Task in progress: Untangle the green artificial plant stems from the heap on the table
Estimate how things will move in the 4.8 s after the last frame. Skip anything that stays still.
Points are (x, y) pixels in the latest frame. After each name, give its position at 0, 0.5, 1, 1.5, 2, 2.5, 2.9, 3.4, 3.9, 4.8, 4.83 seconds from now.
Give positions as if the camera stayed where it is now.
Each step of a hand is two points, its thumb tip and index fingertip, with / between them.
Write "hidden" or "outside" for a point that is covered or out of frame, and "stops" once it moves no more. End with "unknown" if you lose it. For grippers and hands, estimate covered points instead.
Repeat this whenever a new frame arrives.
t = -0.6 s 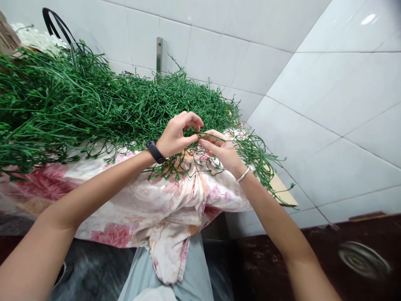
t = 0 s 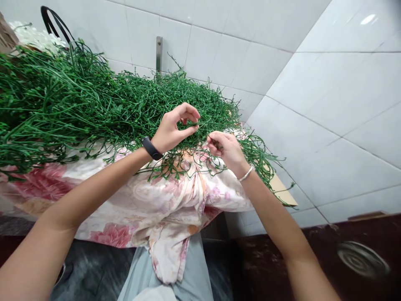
left hand: (198, 129)/(199, 119) (196, 121)/(194, 113) (204, 132)/(200, 122) (206, 140)/(204, 129) (202, 135)/(204, 130) (205, 140)/(203, 142) (204, 135)/(201, 136) stops
right hand: (210, 133)/(208, 142) (219, 132)/(217, 136) (204, 139)/(208, 137) (207, 140)/(207, 137) (206, 141)/(202, 133) (203, 144)/(205, 142) (207, 140)/(205, 139) (207, 139)/(212, 148) (205, 137)/(204, 140) (208, 140)/(204, 139) (208, 139)/(205, 139)

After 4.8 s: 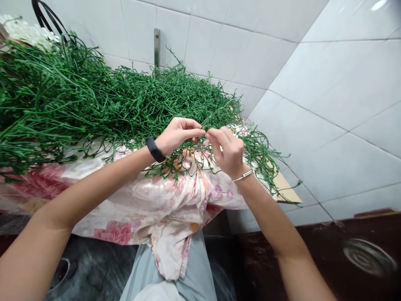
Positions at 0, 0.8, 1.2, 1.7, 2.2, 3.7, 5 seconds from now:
left hand: (207, 133)/(202, 134) (205, 130)/(200, 130) (208, 134)/(203, 132) (208, 135)/(203, 134) (207, 132)/(200, 132) (205, 124)/(202, 122) (208, 135)/(200, 139)
right hand: (209, 137)/(206, 137) (210, 131)/(209, 131) (208, 136)/(206, 141) (209, 136)/(207, 146) (209, 136)/(204, 136) (212, 134)/(211, 135) (213, 135)/(212, 130)

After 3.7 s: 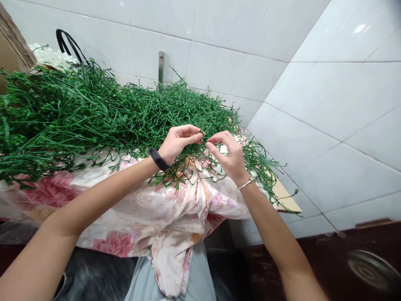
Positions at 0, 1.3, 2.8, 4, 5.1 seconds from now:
left hand: (204, 136)/(202, 134) (207, 146)/(200, 149) (203, 144)/(194, 150) (202, 130)/(197, 136) (209, 143)/(200, 149)
right hand: (211, 145)/(210, 145) (211, 145)/(211, 141) (205, 149)/(205, 145) (217, 144)/(219, 149) (203, 150)/(208, 145)

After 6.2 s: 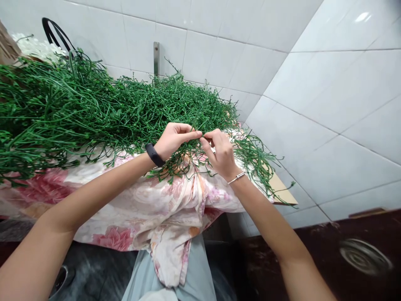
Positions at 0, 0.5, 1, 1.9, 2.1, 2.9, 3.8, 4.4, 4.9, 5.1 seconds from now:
branched green artificial plant stem: (188, 150) (190, 153) (188, 149) (189, 149) (188, 150) (188, 154) (185, 140) (198, 138) (197, 142) (197, 144)
left hand: (204, 134)/(190, 141) (207, 138)/(199, 142) (205, 131)/(189, 138) (207, 131)/(194, 138) (206, 131)/(193, 139) (196, 136)/(191, 140) (198, 122)/(197, 125) (195, 112)/(201, 121) (202, 140)/(199, 136) (202, 139)/(199, 131)
right hand: (203, 142)/(203, 142) (204, 135)/(209, 148) (201, 142)/(201, 135) (198, 143)/(202, 139) (202, 142)/(200, 141) (200, 145)/(196, 140) (206, 138)/(211, 145) (213, 128)/(199, 130) (219, 125)/(207, 118) (208, 134)/(208, 128)

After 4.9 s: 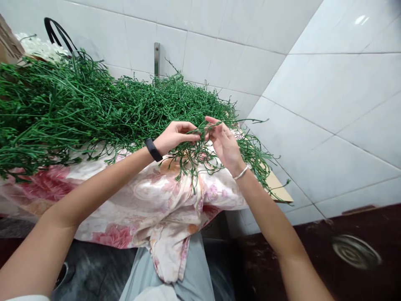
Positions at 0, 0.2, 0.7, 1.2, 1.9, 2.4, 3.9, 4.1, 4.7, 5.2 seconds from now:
branched green artificial plant stem: (197, 140) (196, 143) (196, 144) (176, 108) (149, 44) (189, 102) (197, 125) (199, 125) (196, 126) (195, 128)
left hand: (201, 138)/(198, 135) (201, 138)/(198, 130) (201, 133)/(198, 132) (177, 95)/(172, 97) outside/(151, 39) (195, 73)/(199, 90) (199, 124)/(200, 126) (203, 127)/(195, 129) (199, 125)/(195, 127) (198, 127)/(193, 133)
right hand: (217, 124)/(206, 118) (207, 133)/(207, 127) (204, 132)/(206, 133) (195, 177)/(187, 164) (196, 162)/(193, 161) (216, 138)/(212, 136) (207, 118)/(205, 121) (206, 120)/(203, 124) (202, 126)/(199, 122) (201, 127)/(200, 126)

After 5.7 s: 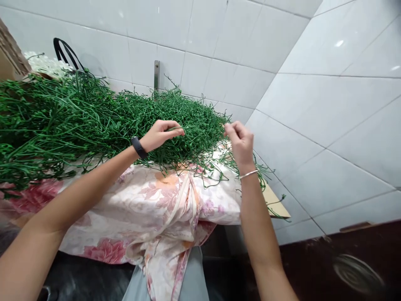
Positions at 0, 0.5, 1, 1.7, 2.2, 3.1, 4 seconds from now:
branched green artificial plant stem: (187, 134) (188, 144) (188, 145) (180, 139) (192, 144) (191, 142) (187, 138)
left hand: (185, 133)/(184, 137) (190, 137)/(187, 144) (191, 135)/(189, 145) (178, 118)/(184, 127) (194, 136)/(203, 132) (191, 140)/(189, 140) (182, 132)/(180, 135)
right hand: (226, 125)/(226, 137) (198, 143)/(195, 145) (192, 146)/(195, 149) (203, 146)/(203, 152) (186, 146)/(189, 143) (197, 138)/(194, 140) (210, 130)/(204, 134)

